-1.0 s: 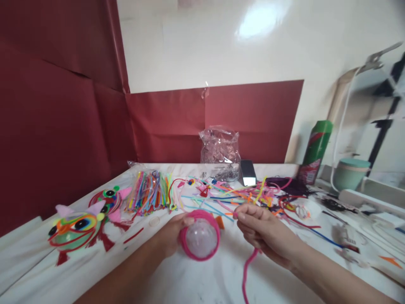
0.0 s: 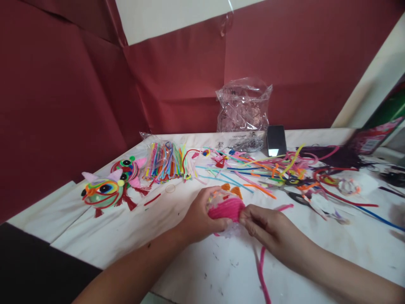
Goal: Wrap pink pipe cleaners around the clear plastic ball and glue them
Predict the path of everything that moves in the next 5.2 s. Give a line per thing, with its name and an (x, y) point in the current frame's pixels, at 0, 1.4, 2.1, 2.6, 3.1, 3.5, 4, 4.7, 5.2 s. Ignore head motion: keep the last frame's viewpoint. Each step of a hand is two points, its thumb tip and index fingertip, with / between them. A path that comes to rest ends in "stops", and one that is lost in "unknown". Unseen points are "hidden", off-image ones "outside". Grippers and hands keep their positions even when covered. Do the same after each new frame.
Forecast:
left hand: (231, 224)/(221, 190) (230, 222)/(219, 191) (233, 221)/(222, 192) (228, 218)/(221, 191) (230, 221)/(222, 193) (228, 222)/(223, 190) (228, 221)/(224, 191) (230, 218)/(223, 192) (232, 215)/(223, 193)
right hand: (242, 218)/(250, 232) (243, 217)/(248, 227) (244, 217)/(250, 226) (243, 215)/(251, 224) (243, 216)/(248, 223) (243, 217)/(251, 224) (242, 216)/(251, 223) (242, 215)/(247, 221) (241, 212)/(245, 218)

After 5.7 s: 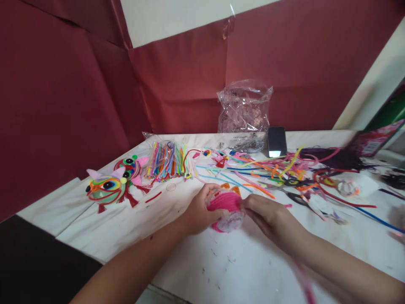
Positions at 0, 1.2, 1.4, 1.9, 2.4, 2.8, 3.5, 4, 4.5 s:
clear plastic ball wrapped in pink: (225, 210) (212, 199) (209, 196) (200, 188) (199, 185) (196, 185) (206, 194) (212, 202) (214, 206)
long pink pipe cleaner: (296, 267) (257, 199) (260, 197) (247, 182) (248, 181) (245, 179) (240, 176) (239, 186) (243, 199)
left hand: (229, 213)/(221, 191) (213, 199)/(206, 181) (209, 194)/(202, 179) (201, 183)/(194, 172) (199, 179)/(191, 170) (197, 178)/(190, 169) (205, 186)/(200, 178) (209, 196)/(203, 183) (209, 202)/(205, 186)
right hand: (244, 208)/(240, 216) (265, 198)/(266, 206) (270, 193)/(271, 204) (290, 178)/(290, 185) (299, 177)/(298, 187) (305, 174)/(301, 184) (301, 163)/(294, 167) (239, 189)/(235, 184) (258, 197)/(249, 204)

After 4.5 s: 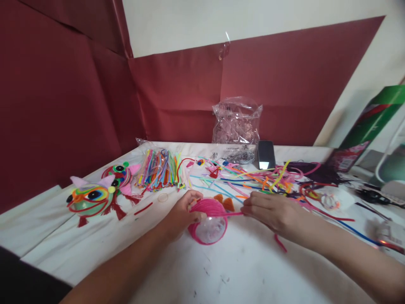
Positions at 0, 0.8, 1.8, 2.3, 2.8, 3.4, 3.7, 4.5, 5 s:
clear plastic ball wrapped in pink: (208, 220) (204, 214) (215, 222) (215, 224) (217, 222) (217, 224) stops
long pink pipe cleaner: (238, 214) (256, 209) (252, 202) (255, 205) (263, 204) (262, 206) (264, 207) stops
left hand: (203, 216)/(200, 198) (203, 208)/(199, 194) (214, 214)/(208, 202) (210, 206)/(209, 203) (218, 236)/(211, 196) (216, 229)/(213, 197) (217, 228)/(213, 197) (216, 228)/(215, 198) (213, 236)/(215, 203)
right hand: (253, 212)/(244, 218) (291, 208)/(297, 214) (226, 216)/(225, 222) (231, 216)/(232, 224) (234, 215)/(233, 220) (233, 217)/(232, 222) (233, 217)/(232, 222) (233, 217)/(233, 222) (231, 219)/(231, 224)

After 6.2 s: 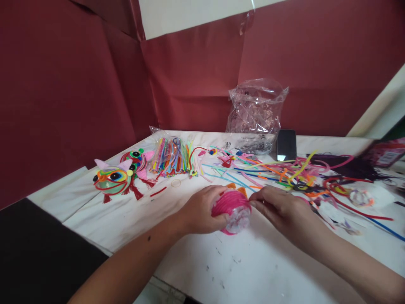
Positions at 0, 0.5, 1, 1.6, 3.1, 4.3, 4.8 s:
clear plastic ball wrapped in pink: (231, 211) (234, 211) (226, 200) (225, 197) stops
long pink pipe cleaner: (300, 198) (278, 193) (263, 189) (282, 194) stops
white hot glue gun: hidden hidden outside outside (285, 228) stops
left hand: (229, 219)/(231, 192) (236, 220)/(229, 189) (233, 204)/(219, 179) (230, 198)/(218, 177) (224, 206)/(213, 178) (228, 207)/(215, 178) (228, 207)/(215, 178)
right hand: (253, 203)/(250, 208) (310, 183)/(302, 186) (263, 191)/(259, 195) outside (282, 246)/(267, 236) (277, 242)/(275, 248) (280, 244)/(273, 247)

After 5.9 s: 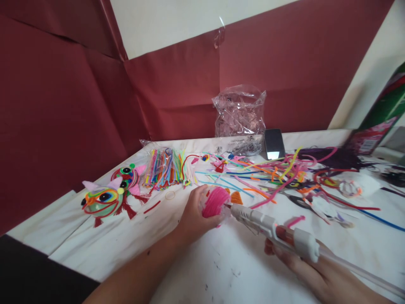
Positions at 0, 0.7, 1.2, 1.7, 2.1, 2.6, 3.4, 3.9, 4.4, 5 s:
clear plastic ball wrapped in pink: (215, 206) (215, 206) (215, 206) (215, 206) (215, 206) (215, 206) (212, 203) (216, 204) (217, 206) (220, 213)
long pink pipe cleaner: (273, 196) (273, 196) (273, 196) (273, 196) (273, 196) (273, 196) (273, 196) (273, 196) (273, 196) (244, 196)
white hot glue gun: (276, 231) (275, 234) (276, 234) (277, 235) (276, 235) (277, 228) (307, 207) outside (384, 214) (384, 214)
left hand: (221, 217)/(207, 187) (221, 217)/(207, 187) (222, 217)/(208, 187) (222, 217)/(207, 187) (222, 217)/(208, 188) (221, 218)/(208, 187) (218, 208)/(205, 185) (218, 207)/(206, 185) (220, 210)/(206, 186) (224, 221)/(213, 193)
right hand: (277, 247)/(268, 249) (275, 248)/(266, 246) (277, 249)/(271, 253) (276, 253)/(268, 250) (276, 249)/(271, 251) (279, 247)/(272, 252) (303, 221)/(295, 228) outside (311, 208)/(299, 207) (250, 201)/(239, 199)

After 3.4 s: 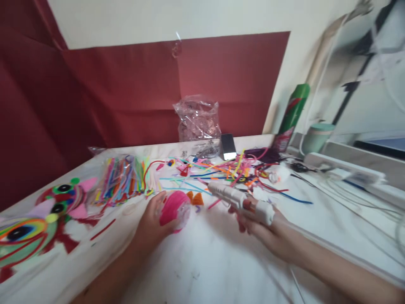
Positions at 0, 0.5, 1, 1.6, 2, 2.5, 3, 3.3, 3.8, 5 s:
clear plastic ball wrapped in pink: (174, 212) (177, 213) (178, 214) (180, 221) (181, 224) stops
long pink pipe cleaner: (228, 189) (228, 189) (228, 189) (202, 200) (235, 205) (236, 206) (236, 208) (237, 210) (237, 213) (233, 211)
white hot glue gun: (242, 202) (308, 187) (288, 196) stops
left hand: (179, 217)/(166, 194) (179, 215)/(168, 194) (180, 218)/(168, 195) (183, 230)/(174, 201) (184, 236)/(176, 203) (185, 238)/(178, 203) (185, 240)/(177, 202) (186, 240)/(177, 203) (187, 242)/(178, 202) (181, 231)/(175, 203)
right hand: (242, 214)/(239, 221) (308, 191)/(310, 200) (251, 200)/(245, 201) (206, 203)/(197, 203) (198, 216)/(198, 223) (198, 219)/(199, 227) (197, 221)/(197, 227) (197, 220)/(196, 226) (196, 222)/(196, 227) (197, 224)/(198, 226)

